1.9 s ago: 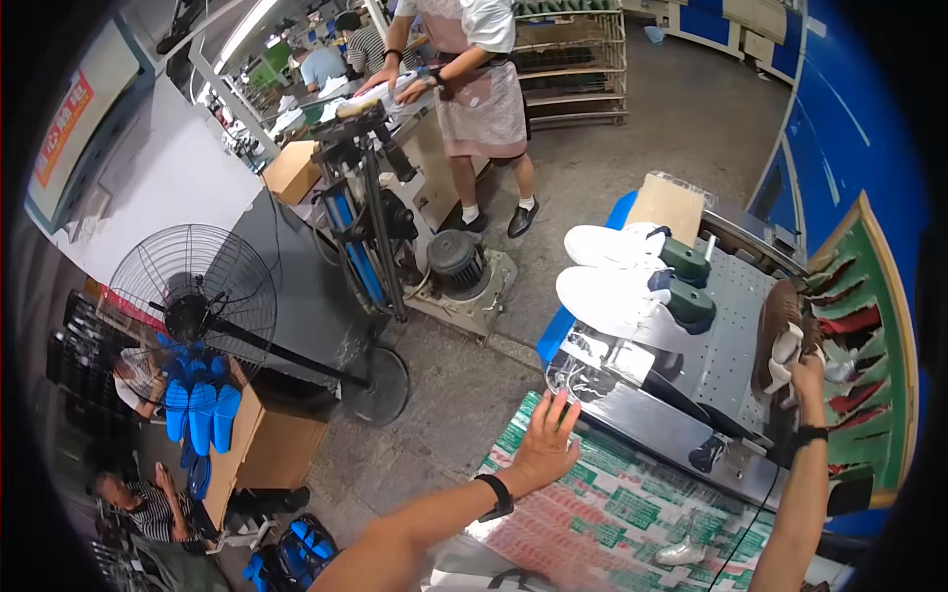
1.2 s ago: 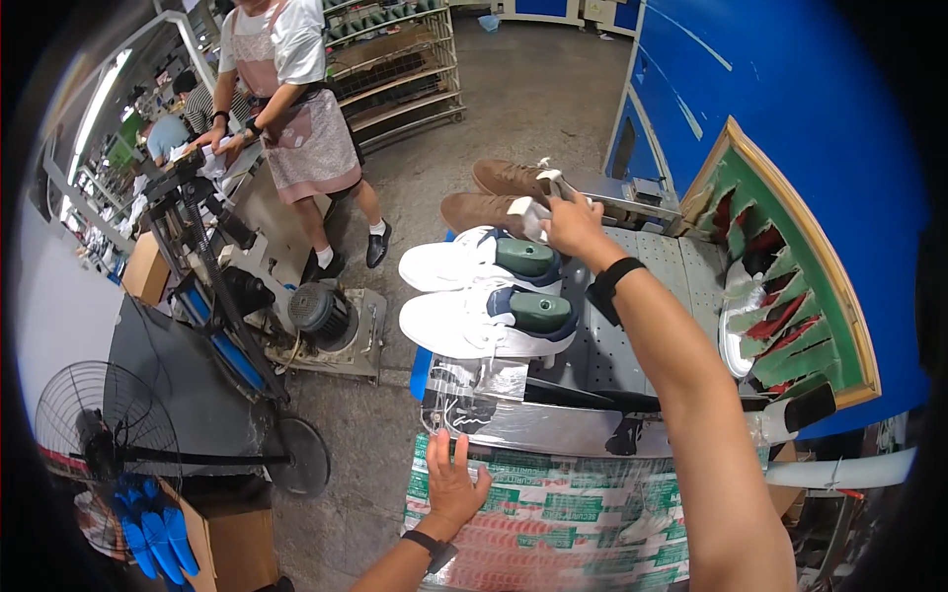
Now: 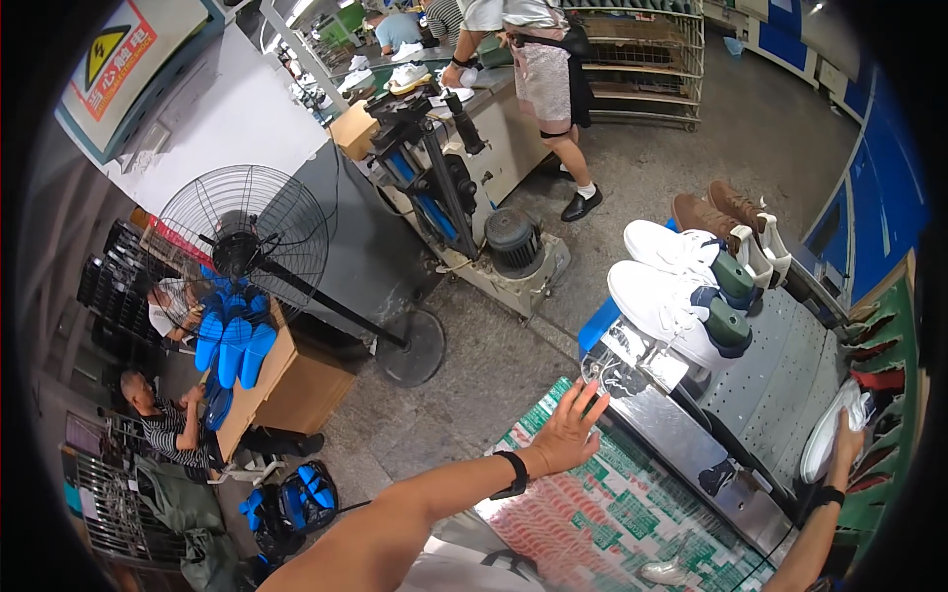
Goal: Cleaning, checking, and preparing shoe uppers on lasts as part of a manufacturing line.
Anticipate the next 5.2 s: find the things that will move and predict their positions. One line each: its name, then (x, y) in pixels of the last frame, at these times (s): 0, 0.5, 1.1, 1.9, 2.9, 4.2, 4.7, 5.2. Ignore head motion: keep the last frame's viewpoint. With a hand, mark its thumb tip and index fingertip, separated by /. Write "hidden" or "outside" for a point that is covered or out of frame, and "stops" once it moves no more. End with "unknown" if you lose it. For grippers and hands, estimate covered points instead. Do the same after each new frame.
metal lace hook tool: (662, 570) (662, 570) (662, 570) outside (580, 579) outside outside outside
white sneaker on green last: (832, 432) (747, 529) (616, 534) (618, 533) (615, 545) (613, 550) (609, 555) (611, 547)
left hand: (595, 432)/(605, 394) (594, 425)/(603, 387) (599, 531)/(617, 509) (611, 463)/(616, 455) (635, 530)/(664, 507) stops
right hand: (850, 409)/(859, 418) (762, 523)/(775, 504) (602, 555)/(620, 554) (673, 586)/(689, 577) (572, 574)/(618, 549) outside/(626, 589) outside/(618, 575) outside/(593, 586)

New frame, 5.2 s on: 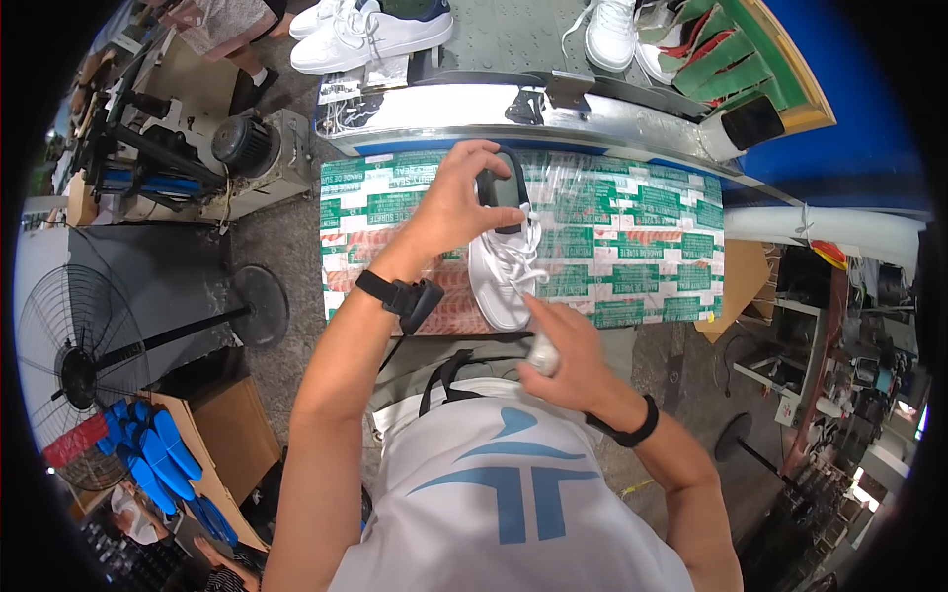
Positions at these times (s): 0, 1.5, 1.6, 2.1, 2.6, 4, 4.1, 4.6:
metal lace hook tool: (542, 352) (602, 253) (605, 253) (597, 255) (589, 259) (603, 240) (609, 242) (532, 328)
white sneaker on green last: (504, 247) (373, 112) (374, 110) (366, 11) stops
white sneaker on green last: (610, 33) (610, 33) (610, 33) (610, 33) (601, 20) (444, 268) (446, 269) (437, 260)
left hand: (516, 217)/(507, 173) (398, 127)/(363, 76) (400, 122)/(366, 75) (392, 25)/outside (585, 43)/(553, 17) (450, 245)/(424, 230) (439, 238)/(434, 235) (438, 227)/(433, 242)
right hand: (519, 363)/(529, 294) (590, 252)/(599, 226) (598, 251)/(605, 227) (599, 255)/(608, 230) (582, 251)/(594, 230) (596, 238)/(606, 220) (601, 241)/(611, 221) (515, 339)/(524, 285)

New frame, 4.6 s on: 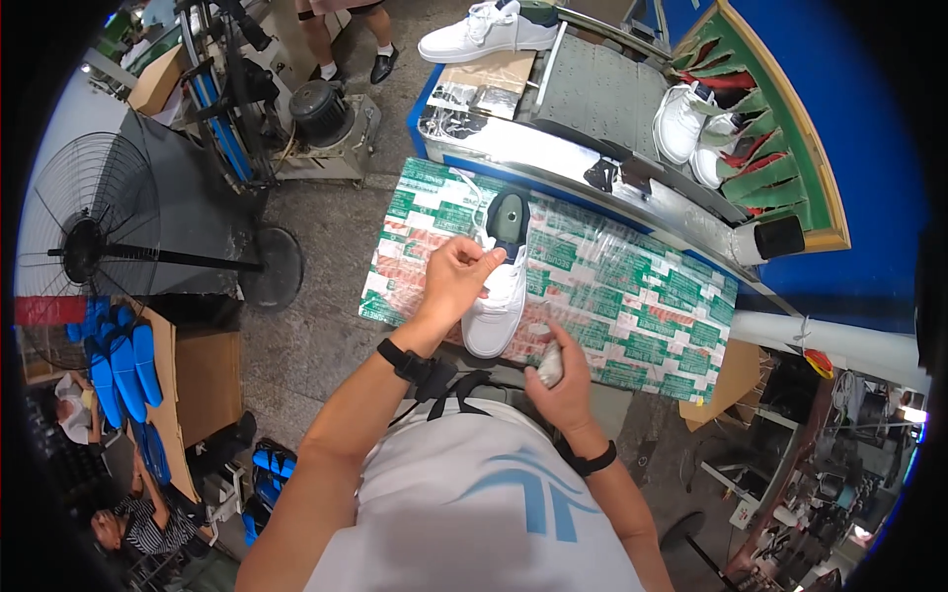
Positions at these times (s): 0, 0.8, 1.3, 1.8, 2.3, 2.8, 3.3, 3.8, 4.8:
metal lace hook tool: (550, 364) (571, 334) (503, 338) (513, 335) (515, 360) (533, 392) (523, 342) (503, 368) (486, 325)
white sneaker on green last: (498, 275) (498, 275) (497, 276) (506, 269) (511, 275) (511, 278) (510, 273) (506, 273) (455, 265)
left hand: (498, 250)/(487, 262) (478, 262)/(465, 257) (500, 261)/(506, 211) (493, 256)/(502, 180) (494, 269)/(519, 187) (493, 259)/(514, 188) (500, 261)/(509, 184) (501, 262)/(511, 186) (440, 258)/(432, 231)
right hand: (531, 370)/(554, 323) (548, 328)/(586, 276) (491, 336)/(508, 276) (485, 339)/(501, 287) (484, 369)/(502, 313) (513, 382)/(539, 324) (505, 335)/(532, 281) (488, 364)/(513, 302) (472, 337)/(491, 289)

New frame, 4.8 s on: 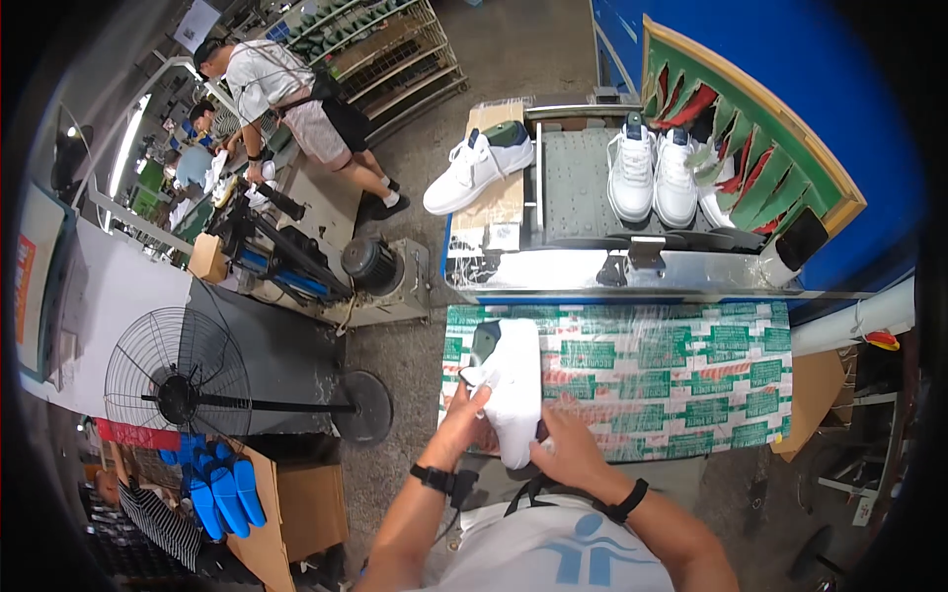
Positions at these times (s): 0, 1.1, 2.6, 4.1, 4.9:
metal lace hook tool: (542, 434) (643, 381) (562, 450) (615, 504) (560, 462)
white sneaker on green last: (507, 388) (476, 202) (476, 202) hidden hidden
white sneaker on green last: (631, 172) (627, 167) (558, 400) stops
left hand: (491, 386)/(483, 361) (627, 184)/(604, 160) (554, 384)/(556, 341) (575, 374)/(586, 335) (579, 381)/(587, 336)
right hand: (531, 446)/(540, 401) (640, 375)/(647, 353) (562, 445)/(562, 398) (598, 509)/(610, 453) (555, 456)/(561, 404)

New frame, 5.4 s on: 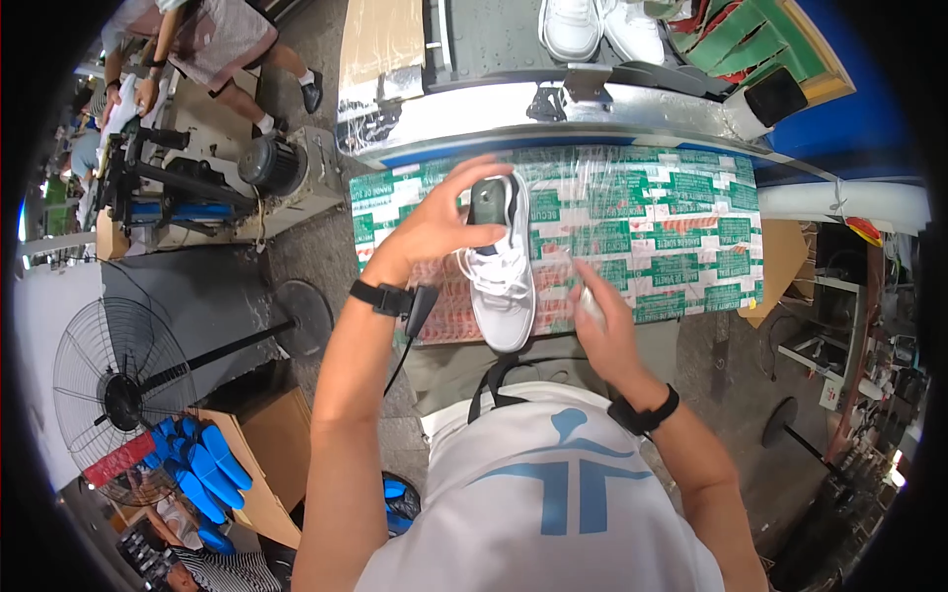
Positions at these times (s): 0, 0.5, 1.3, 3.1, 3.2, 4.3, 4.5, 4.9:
metal lace hook tool: (591, 305) (555, 251) (594, 225) (523, 307) (523, 309) (569, 311) (564, 304) (557, 295)
white sneaker on green last: (499, 260) (438, 245) (383, 34) stops
white sneaker on green last: (570, 28) (570, 28) (564, 24) (509, 233) (509, 234) (513, 250) stops
left hand: (502, 240)/(507, 169) (441, 231)/(425, 220) (600, 35)/(547, 14) (483, 209)/(462, 152) (488, 211)/(469, 154) (508, 212)/(493, 155) stops
right hand: (566, 315)/(581, 264) (545, 251)/(552, 213) (585, 222)/(589, 192) (524, 302)/(505, 242) (521, 305)/(503, 242) (552, 318)/(549, 252) (559, 305)/(556, 242) (544, 300)/(544, 234)

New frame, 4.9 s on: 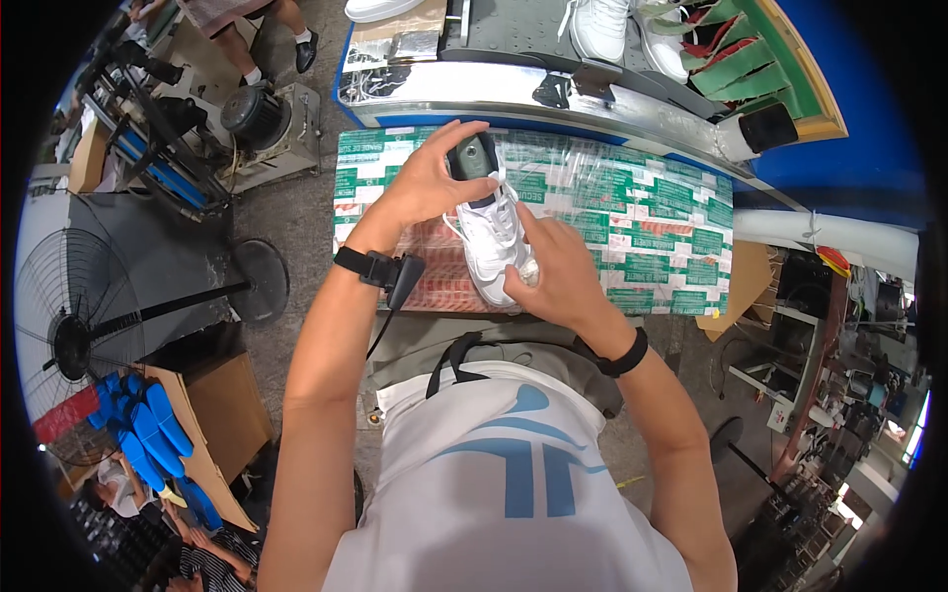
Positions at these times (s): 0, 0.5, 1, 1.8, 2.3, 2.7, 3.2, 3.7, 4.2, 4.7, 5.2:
metal lace hook tool: (529, 271) (503, 302) (553, 267) (564, 222) (558, 228) (561, 225) (585, 208) (503, 285) (474, 359) (566, 321) (551, 307)
white sneaker on green last: (487, 222) (486, 222) (465, 215) (397, 6) (379, 11) stops
white sneaker on green last: (598, 28) (598, 28) (598, 28) (598, 28) (563, 17) outside (498, 219) (499, 218) (502, 226) (498, 227) (494, 228)
left hand: (491, 183)/(485, 127) (496, 185)/(488, 124) (438, 190)/(422, 119) (372, 17)/outside (574, 20)/(545, 8) outside (486, 225)/(430, 183) (488, 181)/(467, 120) (505, 192)/(493, 138) (498, 195)/(494, 139) (509, 200)/(505, 142)
right hand: (514, 274)/(524, 208) (494, 295)/(493, 225) (525, 283)/(535, 219) (553, 217)/(579, 170) (550, 222)/(575, 178) (549, 220)/(577, 173) (571, 206)/(599, 169) (500, 280)/(499, 218) (465, 362)/(450, 303) (557, 317)/(557, 248) (539, 307)/(543, 239)

